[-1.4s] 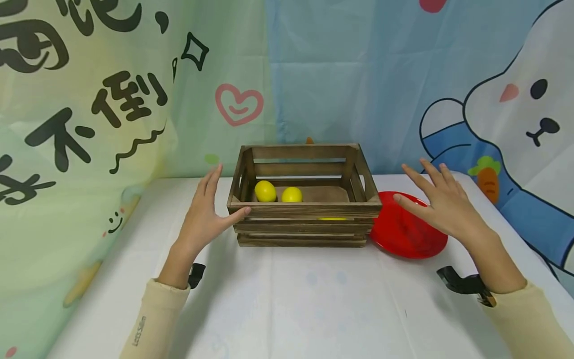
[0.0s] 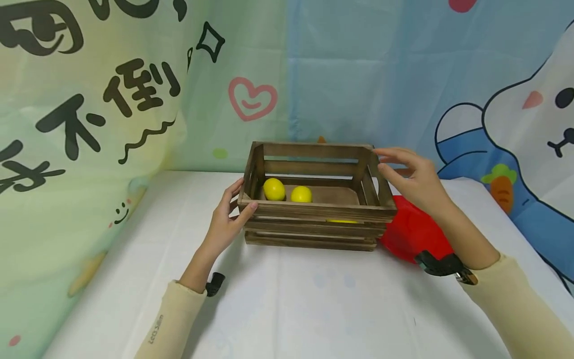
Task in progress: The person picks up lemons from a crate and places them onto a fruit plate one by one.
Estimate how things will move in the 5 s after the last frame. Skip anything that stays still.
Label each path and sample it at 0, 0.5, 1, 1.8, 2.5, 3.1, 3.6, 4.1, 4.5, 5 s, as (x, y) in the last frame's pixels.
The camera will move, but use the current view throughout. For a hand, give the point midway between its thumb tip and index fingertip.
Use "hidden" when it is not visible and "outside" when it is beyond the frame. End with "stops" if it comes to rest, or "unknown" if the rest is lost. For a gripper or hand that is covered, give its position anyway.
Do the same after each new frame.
right hand: (383, 160) (357, 158) (339, 161) (313, 154) (304, 160) (300, 171) (303, 182) (308, 194) (310, 200) (312, 203)

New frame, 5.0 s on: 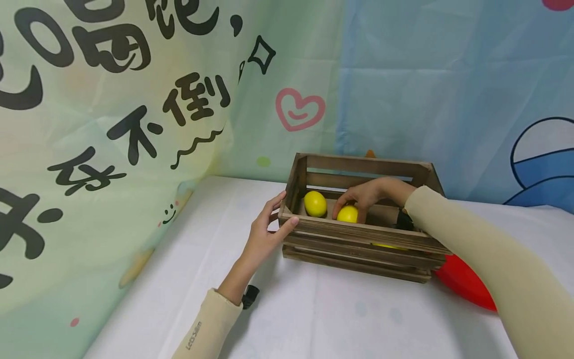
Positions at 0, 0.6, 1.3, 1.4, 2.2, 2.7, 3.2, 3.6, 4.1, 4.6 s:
yellow lemon: (348, 215) (351, 216) (349, 209) (348, 208) (344, 193) (359, 190) (386, 178) (415, 170) (464, 165) (477, 192)
right hand: (354, 221) (358, 224) (354, 214) (354, 211) (350, 196) (363, 192) (386, 180) (412, 172) (458, 166) (474, 189)

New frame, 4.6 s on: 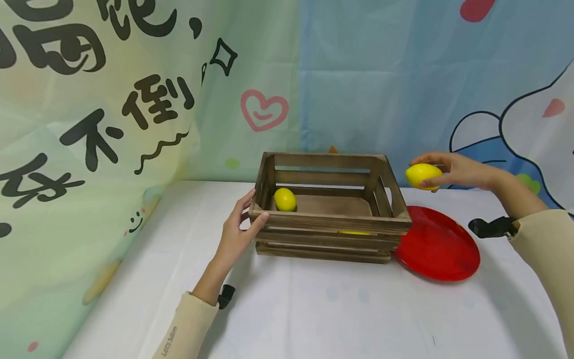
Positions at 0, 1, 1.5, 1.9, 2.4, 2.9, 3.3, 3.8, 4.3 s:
yellow lemon: (423, 177) (424, 217) (423, 219) stops
right hand: (422, 175) (422, 217) (420, 219) (418, 215) (424, 196) (412, 167) (403, 150) (381, 138) (362, 132)

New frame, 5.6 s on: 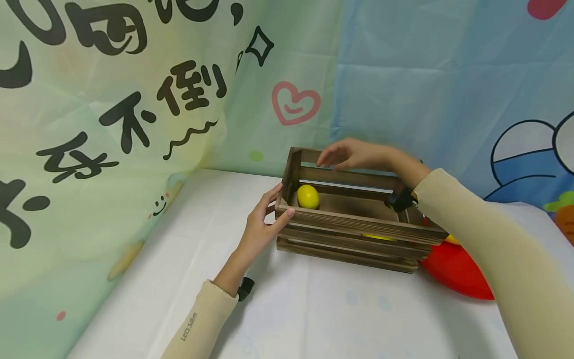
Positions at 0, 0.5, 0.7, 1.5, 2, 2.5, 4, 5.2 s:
yellow lemon: (308, 197) (308, 197) (308, 197) (309, 197) (313, 200) (318, 201) (330, 169) (385, 157)
right hand: (336, 167) (327, 187) (323, 189) (315, 196) (318, 202) (320, 204) (331, 171) (382, 157)

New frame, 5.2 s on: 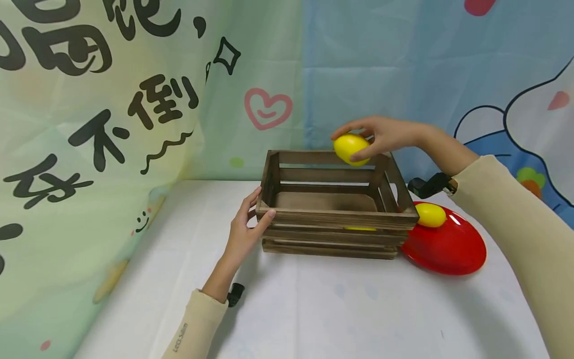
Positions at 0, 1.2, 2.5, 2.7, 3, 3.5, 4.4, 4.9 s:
yellow lemon: (352, 150) (435, 165) (458, 232) (459, 232) (456, 232) stops
right hand: (351, 150) (431, 163) (455, 223) (456, 224) (456, 221) (456, 220) (451, 191) (432, 174)

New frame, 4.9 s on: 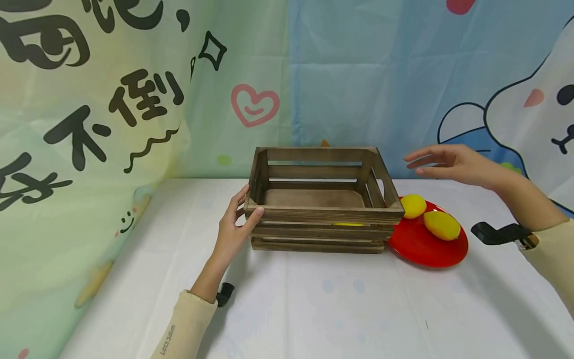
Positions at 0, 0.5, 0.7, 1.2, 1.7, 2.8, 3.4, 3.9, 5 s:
yellow lemon: (348, 223) (348, 223) (348, 223) (348, 223) (348, 223) (355, 224) (356, 223) (349, 214) (351, 191)
right hand: (418, 169) (384, 175) (375, 182) (352, 198) (351, 207) (354, 219) (358, 221) (353, 220) (353, 192)

